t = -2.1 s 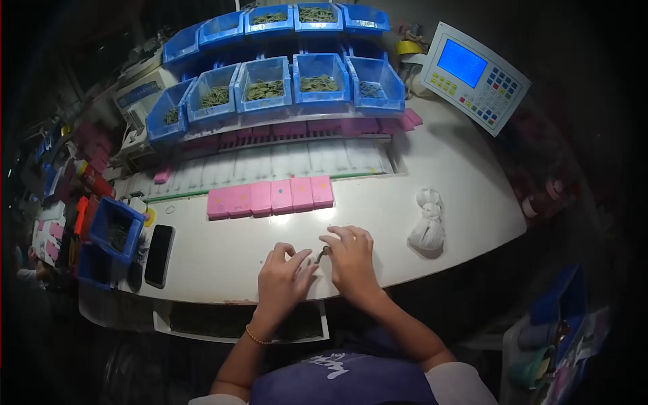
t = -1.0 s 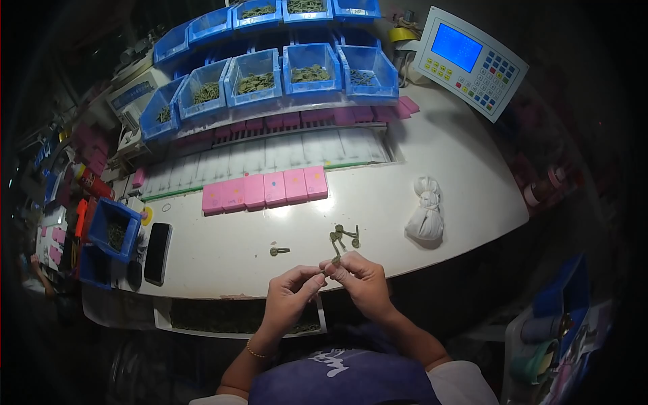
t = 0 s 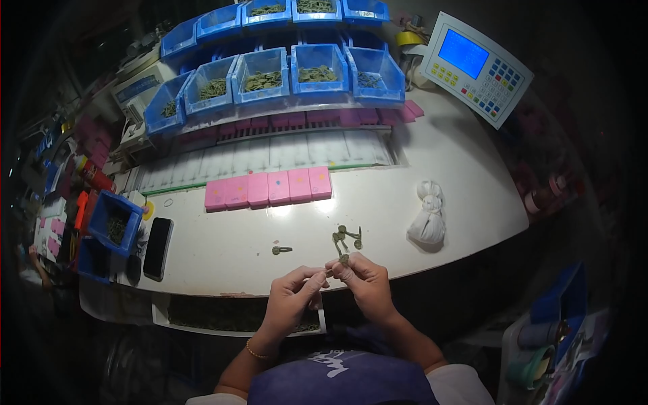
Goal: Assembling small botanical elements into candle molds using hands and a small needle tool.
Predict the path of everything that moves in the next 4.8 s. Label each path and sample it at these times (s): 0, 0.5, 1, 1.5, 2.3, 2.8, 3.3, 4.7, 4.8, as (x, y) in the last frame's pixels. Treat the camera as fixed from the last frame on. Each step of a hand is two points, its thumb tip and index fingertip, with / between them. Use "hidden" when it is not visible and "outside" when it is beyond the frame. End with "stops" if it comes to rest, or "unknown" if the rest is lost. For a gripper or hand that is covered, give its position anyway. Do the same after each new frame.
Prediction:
green round-headed wax stem: (343, 260) (339, 262) (306, 255) (294, 254) stops
green round-headed wax stem: (350, 234) (350, 234) (350, 234) (350, 233) (338, 256) (339, 261) (336, 261) (326, 268) (311, 262)
left hand: (321, 277)/(327, 276) (323, 275)/(325, 280) (295, 307)/(290, 307) (300, 300)/(297, 303) (320, 268)/(325, 271) (320, 276)/(326, 272) (319, 278)/(325, 284) (312, 280)/(321, 286) (301, 276)/(307, 282)
right hand: (336, 267)/(330, 267) (333, 269)/(330, 271) (308, 264)/(315, 262) (352, 239)/(354, 231) (333, 265)/(325, 258) (331, 268)/(325, 266) (329, 268)/(323, 272) (322, 281)/(316, 273) (337, 269)/(335, 260)

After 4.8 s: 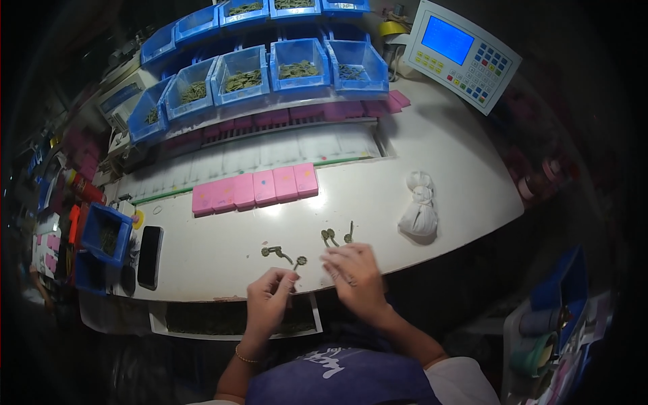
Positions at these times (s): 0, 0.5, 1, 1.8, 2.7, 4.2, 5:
green round-headed wax stem: (301, 262) (281, 251) (280, 251) (280, 251) (280, 251) (280, 251) hidden
green round-headed wax stem: (325, 236) (325, 236) (307, 254) (322, 271) (329, 277) (323, 266) (290, 245)
left hand: (293, 276)/(300, 282) (286, 265)/(281, 281) (309, 274)/(316, 268) (321, 289)/(323, 290) (320, 284)/(322, 281) (308, 296)/(306, 291) (282, 259)/(275, 274)
right hand: (329, 267)/(326, 258) (343, 247)/(345, 240) (328, 260)/(331, 255) (322, 279)/(316, 277) (326, 282)/(327, 273) (323, 273)/(318, 273) (361, 236)/(353, 218)

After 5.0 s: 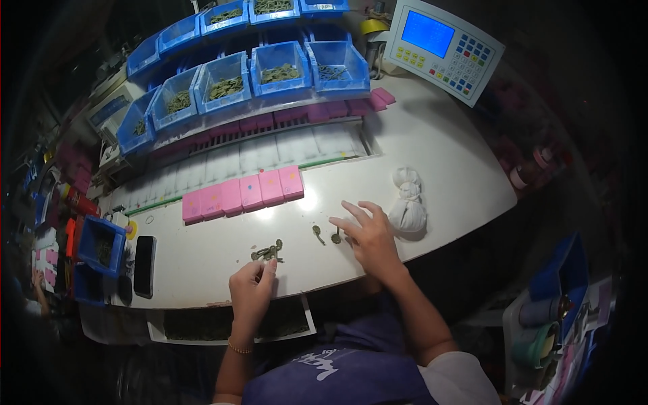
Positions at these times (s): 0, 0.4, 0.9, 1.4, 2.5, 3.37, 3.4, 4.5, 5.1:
green round-headed wax stem: (336, 236) (325, 250) (317, 272) (319, 272) (304, 268) hidden hidden hidden hidden
left hand: (271, 262)/(266, 278) (308, 279)/(321, 280) (308, 280)/(314, 288) (310, 288)/(316, 284) (283, 313)/(278, 313) (270, 304)/(282, 298) (269, 305)/(278, 298) (181, 27)/(191, 22) (206, 1)/(214, 9)
right hand: (350, 236)/(339, 219) (331, 258)/(331, 251) (320, 283)/(314, 277) (321, 279)/(316, 274) (308, 277)/(313, 274) (269, 313)/(260, 305) (273, 325)/(263, 318) (349, 251)/(347, 245) (355, 249)/(354, 243)

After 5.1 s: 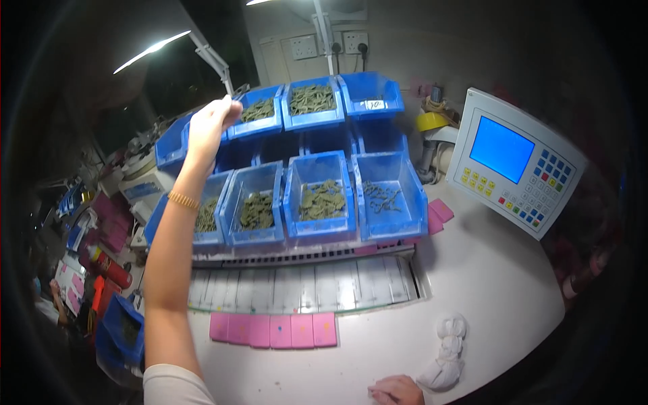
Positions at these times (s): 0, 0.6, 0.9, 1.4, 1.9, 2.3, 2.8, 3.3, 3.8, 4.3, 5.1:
pink rubber mold: (325, 329) (325, 329) (331, 335) outside outside outside (300, 402) outside outside outside outside
green pronged wax piece: hidden hidden hidden hidden hidden hidden (284, 401) (291, 402) (325, 402) (334, 393) (334, 393)
left hand: (226, 98)/(238, 107) outside outside outside outside/(312, 398) outside/(318, 400) outside/(292, 385) (267, 384)/(303, 395) (273, 377)/(309, 392) (271, 382)/(308, 385) (284, 396)/(305, 398)
right hand: (378, 394)/(377, 390) (362, 354)/(377, 321) (326, 351)/(332, 309) outside/(304, 399) outside/(328, 387) outside/(320, 393) (341, 404)/(332, 401) outside/(320, 403) (336, 396)/(336, 389) outside outside

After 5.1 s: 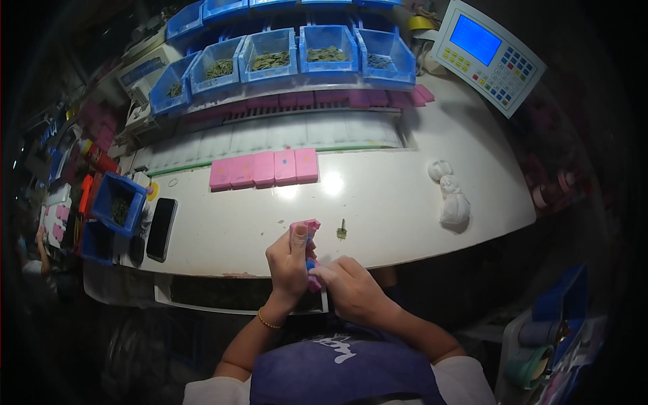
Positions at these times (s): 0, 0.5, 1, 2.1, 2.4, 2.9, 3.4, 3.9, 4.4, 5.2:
pink rubber mold: (309, 255) (300, 251) (307, 251) (311, 249) (326, 250) (339, 249) (289, 235) (276, 242) (260, 130) (225, 131)
knotted white cloth pouch: (452, 196) (449, 180) (376, 221) (386, 259) (433, 216) stops
green pronged wax piece: (341, 231) (341, 231) (341, 231) (341, 231) (341, 231) (341, 231) (341, 231) (345, 228) (361, 226) (336, 229)
left hand: (296, 225)/(312, 240) (274, 213)/(310, 222) (284, 214)/(316, 222) (288, 213)/(316, 218) (295, 219)/(326, 222) (325, 248)/(333, 234) (290, 229)/(290, 219) (283, 253)/(267, 228) (262, 130)/(251, 121) (333, 241)/(340, 243)
right hand: (328, 287)/(313, 277) (449, 176)/(456, 161) (380, 238)/(364, 222) (404, 280)/(382, 253) (339, 281)/(338, 251) (349, 253)/(356, 226) (366, 228)/(363, 212) (350, 234)/(354, 228) (363, 229)/(367, 226) (359, 235)/(366, 217)

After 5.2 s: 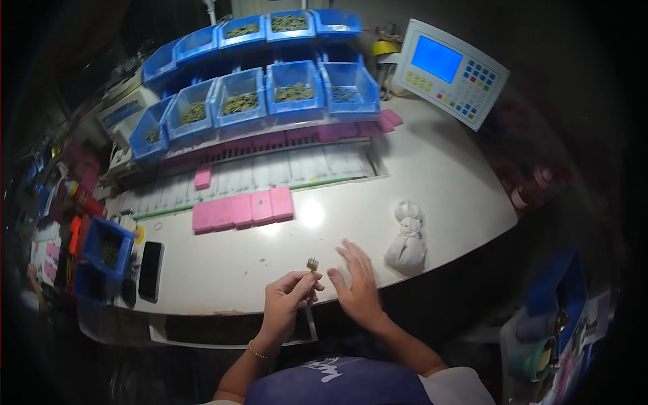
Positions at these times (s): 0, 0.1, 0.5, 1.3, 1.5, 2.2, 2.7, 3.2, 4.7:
left hand: (311, 277)/(318, 278) (305, 277)/(313, 280) (304, 285)/(311, 289) (309, 289)/(312, 298) (309, 290)/(312, 299) (303, 292)/(314, 293) (304, 293)/(314, 291) (312, 291)/(316, 292) (295, 332)/(298, 328)
right hand: (336, 268)/(342, 250) (329, 283)/(332, 264) (319, 285)/(309, 277) (319, 283)/(304, 284) (319, 283)/(304, 285) (318, 284)/(307, 282) (319, 283)/(308, 282) (318, 283)/(306, 282) (323, 274)/(308, 273)

